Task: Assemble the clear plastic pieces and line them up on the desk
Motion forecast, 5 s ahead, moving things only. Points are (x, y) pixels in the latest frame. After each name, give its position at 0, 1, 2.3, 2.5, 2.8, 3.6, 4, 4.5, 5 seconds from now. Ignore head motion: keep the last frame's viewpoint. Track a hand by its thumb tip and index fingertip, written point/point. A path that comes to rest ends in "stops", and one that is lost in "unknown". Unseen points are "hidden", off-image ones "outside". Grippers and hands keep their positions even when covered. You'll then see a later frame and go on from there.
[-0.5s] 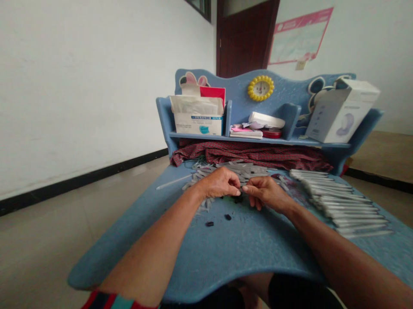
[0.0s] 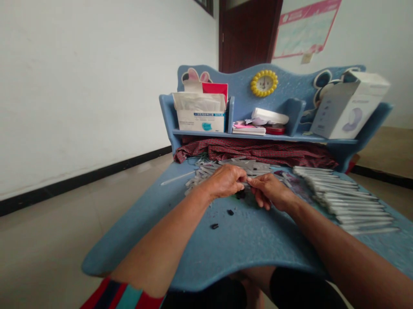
clear plastic pen barrel: (248, 180) (233, 204) (237, 189) (241, 179) (241, 164) (241, 161) (251, 159) (266, 160) (321, 168)
clear plastic pen cap: hidden hidden hidden (222, 181) (226, 156) (227, 156) (237, 161) hidden hidden
left hand: (241, 186)/(244, 186) (215, 181)/(216, 183) (215, 194)/(218, 195) (221, 183)/(219, 185) (229, 156)/(222, 163) (230, 155)/(225, 162) (239, 163)/(236, 167) (237, 167)/(232, 176) (235, 171)/(231, 177)
right hand: (246, 180)/(253, 194) (250, 200)/(258, 205) (253, 189)/(257, 195) (256, 179)/(261, 185) (256, 170)/(257, 180) (256, 164)/(255, 174) (257, 159)/(252, 161) (278, 167)/(273, 166) (343, 177)/(333, 178)

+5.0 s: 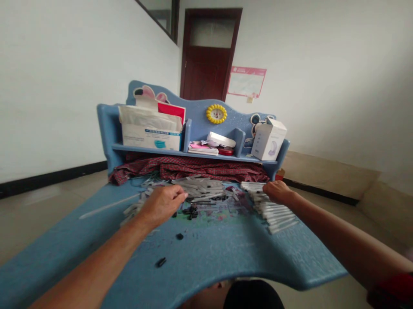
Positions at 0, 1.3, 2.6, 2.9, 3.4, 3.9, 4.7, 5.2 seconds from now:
clear plastic pen barrel: (259, 186) (255, 191) hidden hidden (275, 188) (274, 192) hidden hidden
left hand: (189, 195)/(184, 202) (190, 201)/(185, 208) (188, 203)/(183, 211) (189, 205)/(182, 213) (188, 207)/(183, 215) (189, 209)/(183, 216) (181, 204)/(177, 210) (154, 195)/(151, 200)
right hand: (272, 192)/(268, 194) (263, 194)/(263, 197) (263, 185)/(262, 186) unknown

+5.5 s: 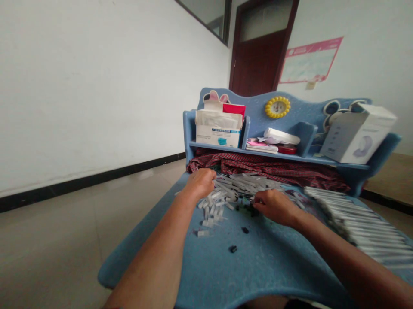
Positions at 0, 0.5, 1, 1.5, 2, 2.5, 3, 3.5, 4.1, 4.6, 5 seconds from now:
clear plastic pen barrel: hidden hidden hidden (238, 176) (241, 179) (243, 186) (247, 193) (243, 175) (252, 181) (258, 190) (259, 195)
small black end plug: (245, 230) (245, 230) (245, 230) (245, 230) (245, 230) (245, 230) (245, 230) (248, 228) (264, 191) (264, 190) hidden
thin pen refill: hidden hidden hidden (261, 198) (261, 198) (258, 193) (259, 196) (253, 161) hidden hidden hidden
left hand: (214, 183)/(215, 184) (229, 195)/(233, 195) (235, 190)/(237, 191) (247, 178)/(247, 173) (248, 183)/(251, 180) (244, 189)/(247, 188) (249, 197)/(249, 199) (250, 175)/(249, 172) (255, 187)/(255, 182) (258, 196)/(261, 196) (257, 200)/(257, 206)
right hand: (257, 204)/(257, 208) (255, 208)/(254, 212) (261, 203)/(261, 208) (274, 202)/(272, 204) (279, 206)/(276, 209) (275, 196)/(274, 201) (274, 197)/(272, 200) (250, 221)/(251, 218) (266, 192)/(266, 192) (268, 192)/(265, 191) (263, 194)/(262, 197)

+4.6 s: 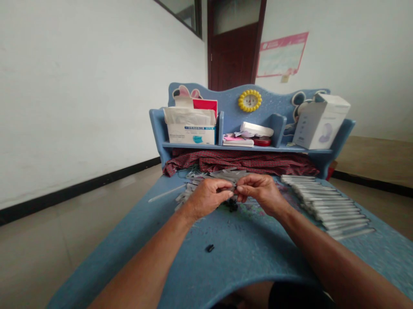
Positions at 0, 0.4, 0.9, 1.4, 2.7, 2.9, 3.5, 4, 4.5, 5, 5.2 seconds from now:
clear plastic pen barrel: (231, 188) (232, 193) (231, 193) (232, 194) (233, 192) (232, 196) (231, 193) (231, 194) (233, 191) (215, 211) (218, 205)
left hand: (231, 194)/(236, 193) (231, 198)/(232, 204) (231, 198)/(233, 202) (231, 201)/(232, 206) (231, 203)/(232, 207) (231, 203)/(232, 206) (231, 199)/(233, 198) (230, 199)/(231, 202) (217, 188)/(218, 188) (202, 199)/(201, 200) (211, 205)/(212, 203)
right hand: (238, 189)/(237, 189) (234, 192)/(235, 195) (233, 192)/(233, 196) (233, 190)/(238, 203) (235, 190)/(240, 206) (233, 195)/(239, 205) (233, 194)/(240, 204) (232, 195)/(239, 202) (241, 187)/(246, 193) (225, 220)/(226, 220) (227, 210)/(225, 201)

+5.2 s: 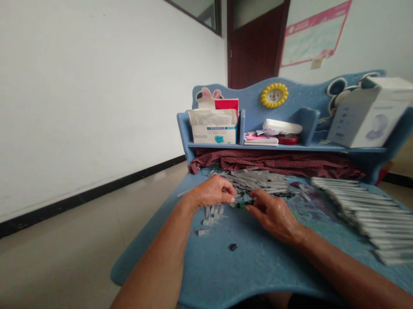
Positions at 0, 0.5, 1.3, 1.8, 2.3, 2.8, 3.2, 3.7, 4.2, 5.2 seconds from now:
clear plastic pen barrel: (240, 203) (241, 213) (242, 216) (246, 206) (248, 191) (242, 187) (242, 187) (242, 179) (262, 177) (341, 188)
clear plastic pen cap: hidden hidden (220, 214) (225, 204) (228, 186) (227, 178) (227, 179) (231, 173) hidden hidden
left hand: (234, 203)/(234, 201) (232, 203)/(231, 200) (222, 214)/(221, 213) (225, 207)/(228, 202) (227, 187)/(228, 187) (229, 177)/(227, 179) (229, 176)/(226, 180) (232, 170)/(228, 176) (242, 175)/(241, 184) (245, 193)/(241, 196)
right hand: (249, 209)/(247, 199) (262, 215)/(266, 219) (261, 217)/(267, 221) (266, 206)/(272, 211) (269, 198)/(273, 203) (258, 196)/(261, 204) (259, 195)/(263, 204) (256, 189)/(252, 187) (280, 186)/(273, 186) (357, 194)/(350, 195)

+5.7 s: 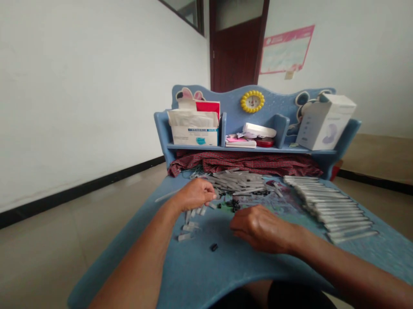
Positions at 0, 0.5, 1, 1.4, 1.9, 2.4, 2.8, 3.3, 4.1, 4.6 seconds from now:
clear plastic pen barrel: hidden hidden hidden hidden hidden hidden (216, 184) (221, 189) (222, 191) (225, 194)
left hand: (217, 198)/(215, 202) (208, 193)/(208, 196) (210, 196)/(212, 196) (210, 195)/(212, 197) (208, 194)/(212, 197) (217, 189)/(219, 187) (219, 189)/(221, 188) (221, 192)/(223, 193) (222, 195)/(223, 196) (224, 198)/(225, 201)
right hand: (236, 234)/(239, 238) (226, 232)/(229, 233) (231, 210)/(233, 213) (239, 195)/(241, 199) (251, 183)/(253, 188) (260, 193)/(258, 193) (261, 195)/(258, 197) (269, 200)/(267, 202) (269, 194)/(271, 197) (268, 192)/(267, 196)

